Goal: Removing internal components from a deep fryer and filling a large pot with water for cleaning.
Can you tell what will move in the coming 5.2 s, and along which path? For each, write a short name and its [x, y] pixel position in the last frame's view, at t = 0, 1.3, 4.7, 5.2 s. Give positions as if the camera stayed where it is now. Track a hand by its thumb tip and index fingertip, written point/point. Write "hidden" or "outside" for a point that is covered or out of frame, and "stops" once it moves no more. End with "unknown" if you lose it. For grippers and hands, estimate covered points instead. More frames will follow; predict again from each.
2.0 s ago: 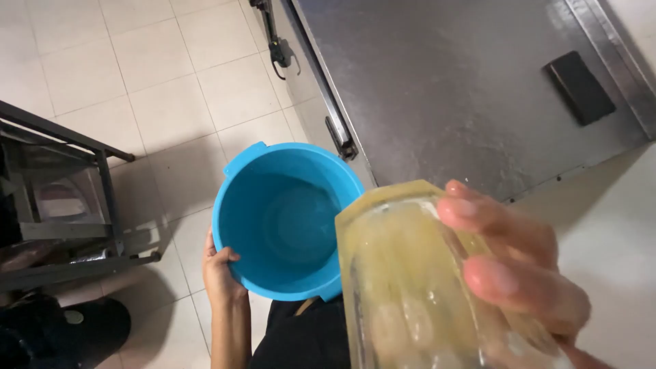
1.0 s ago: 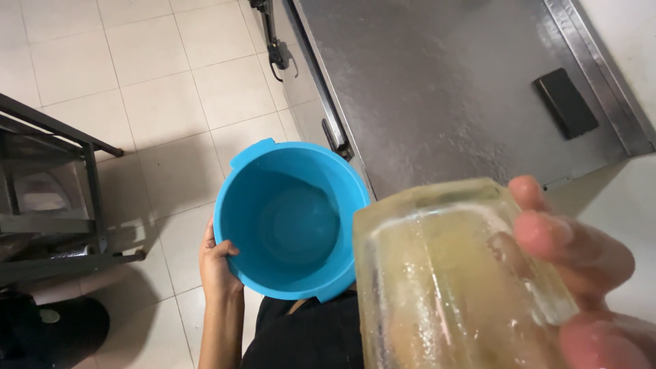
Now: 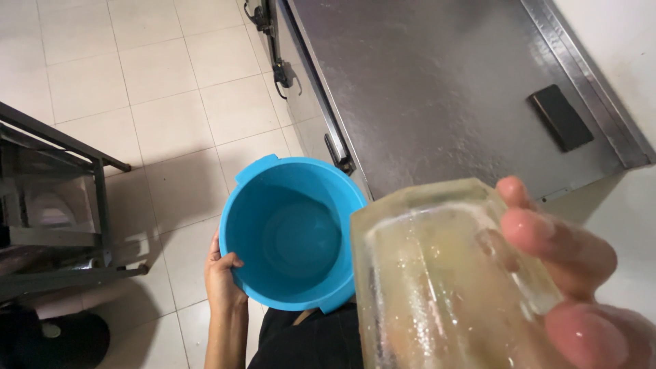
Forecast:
blue plastic bucket: [294, 234] [297, 229] [303, 220] [290, 226]
faceted drinking glass: [451, 277] [478, 145] [480, 158] [480, 158]
left hand: [244, 263]/[231, 222] [244, 260]/[233, 221] [253, 253]/[232, 221] [242, 264]/[219, 228]
right hand: [592, 349]/[524, 228] [431, 168]/[509, 123] unknown

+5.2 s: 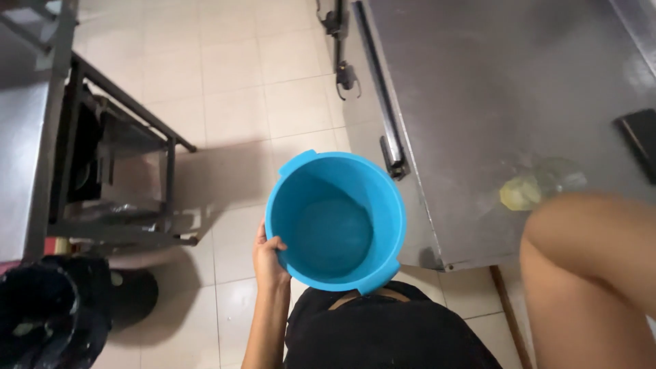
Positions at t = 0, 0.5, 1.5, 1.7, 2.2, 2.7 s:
blue plastic bucket: [335, 221] [299, 238] outside outside outside outside
left hand: [286, 249]/[270, 212] [257, 284]/[234, 253] outside outside outside outside

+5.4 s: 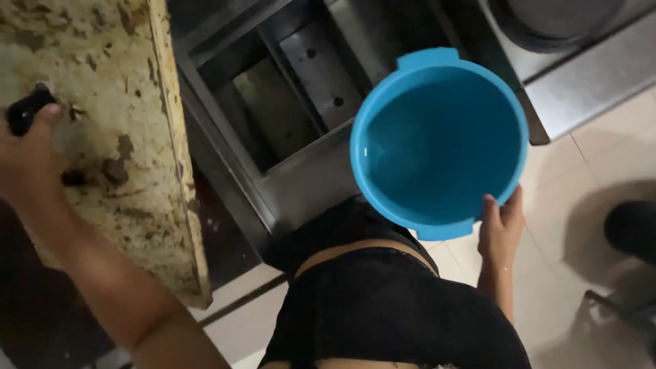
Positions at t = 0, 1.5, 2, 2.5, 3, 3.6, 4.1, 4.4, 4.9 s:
blue plastic bucket: [439, 145] [498, 255] [497, 256] [495, 266] [497, 274] [501, 275] [502, 270] [501, 268] [495, 261]
stained yellowish lid with black handle: [97, 133] [143, 94] [147, 109] stops
perforated metal plate: [272, 111] [272, 111] [272, 111] [272, 111] [272, 111] [272, 111] [331, 55] [339, 59] [348, 95]
left hand: [55, 109]/[35, 120] [132, 59]/[91, 58] [342, 117]/[341, 99] [339, 120]/[343, 90] [337, 135]/[343, 90] [337, 136]/[350, 86] [339, 133]/[351, 82] [336, 118]/[351, 82] [332, 133]/[344, 72]
right hand: [490, 198]/[495, 191] [517, 339]/[549, 316] [517, 339]/[556, 316] [516, 341]/[558, 317] [521, 341]/[561, 320] [526, 344]/[564, 322] [525, 338]/[564, 320] [524, 338]/[564, 315] [529, 335]/[558, 316]

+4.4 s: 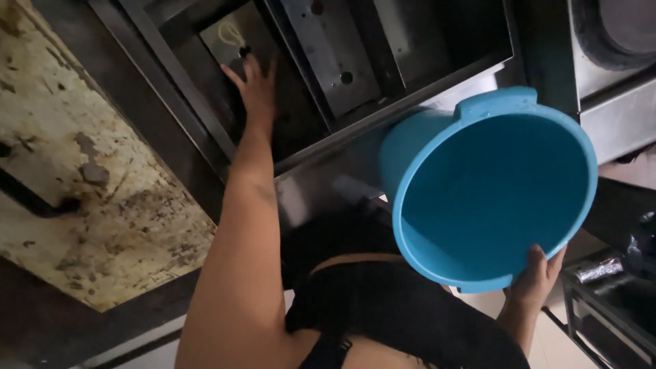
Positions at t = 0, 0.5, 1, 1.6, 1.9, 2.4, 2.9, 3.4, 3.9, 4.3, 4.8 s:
blue plastic bucket: [491, 191] [483, 186] [479, 184] [489, 201] [489, 209] [491, 193] [484, 187] [496, 190] [506, 201] [497, 210] [492, 208]
perforated metal plate: [256, 72] [252, 78] [251, 92] [390, 236] outside [528, 284] [483, 239] [492, 233] [500, 227] [493, 230] [494, 228]
left hand: [276, 97]/[276, 53] [280, 115]/[264, 46] [274, 119]/[257, 40] [348, 242]/[446, 109] outside/[635, 237] [517, 274]/[520, 221] [485, 247]/[487, 174] [457, 96]/[471, 76] [347, 91]/[331, 37] stops
right hand: [532, 248]/[558, 212] [534, 241]/[553, 213] [537, 244]/[540, 219] [559, 256]/[553, 223] [553, 256]/[544, 227] [561, 254]/[534, 239] [565, 243]/[559, 213] [587, 230]/[569, 217] [600, 220]/[584, 213] [592, 225]/[576, 218] [591, 222]/[574, 208]

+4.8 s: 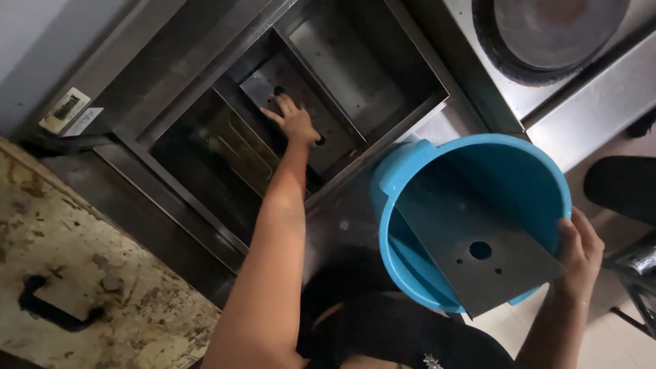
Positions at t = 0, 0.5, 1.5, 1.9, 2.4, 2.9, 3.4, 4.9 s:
blue plastic bucket: [473, 222] [443, 220] [543, 179] [462, 222] [485, 200] [517, 199] [508, 202] [495, 203]
perforated metal plate: [474, 244] [457, 240] [464, 245] [466, 248] [454, 255] [458, 242] [459, 245] hidden
perforated metal plate: [299, 115] [489, 187] [505, 307] [622, 317] [559, 366] [515, 237] [504, 230] [499, 226]
perforated metal plate: [346, 70] [346, 70] [346, 70] [346, 70] [346, 70] [346, 70] [346, 70] [359, 48]
left hand: [323, 144]/[299, 103] [316, 136]/[296, 87] [517, 324]/[549, 171] [618, 335]/[565, 261] [504, 246]/[480, 174] [479, 170]/[482, 161] [368, 91]/[349, 45] [381, 81]/[357, 42]
right hand: [565, 219]/[552, 207] [542, 212]/[539, 196] [561, 214]/[542, 199] [563, 220]/[542, 210] [574, 223]/[552, 213] [600, 240]/[575, 238] [595, 223]/[575, 228] [586, 225]/[573, 218]

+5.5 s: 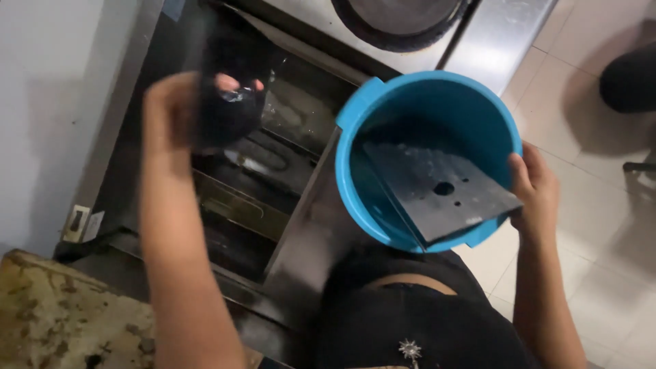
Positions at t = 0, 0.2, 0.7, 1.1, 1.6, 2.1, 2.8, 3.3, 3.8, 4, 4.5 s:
blue plastic bucket: [428, 161] [426, 156] [428, 165] [420, 166] [413, 161] [419, 157] outside outside outside outside outside
perforated metal plate: [231, 87] [154, 101] [387, 252] [457, 218] [435, 195] [445, 184] outside outside outside outside outside
left hand: [254, 94]/[264, 90] [276, 115]/[285, 100] [419, 218]/[422, 124] [450, 214]/[434, 145] [398, 159]/[399, 127] [332, 154]/[325, 118] outside outside outside outside outside
right hand: [513, 157]/[506, 148] [511, 152]/[506, 141] [513, 160]/[502, 145] [511, 204]/[492, 177] [487, 215]/[486, 196] [503, 225]/[489, 225] outside outside outside outside outside

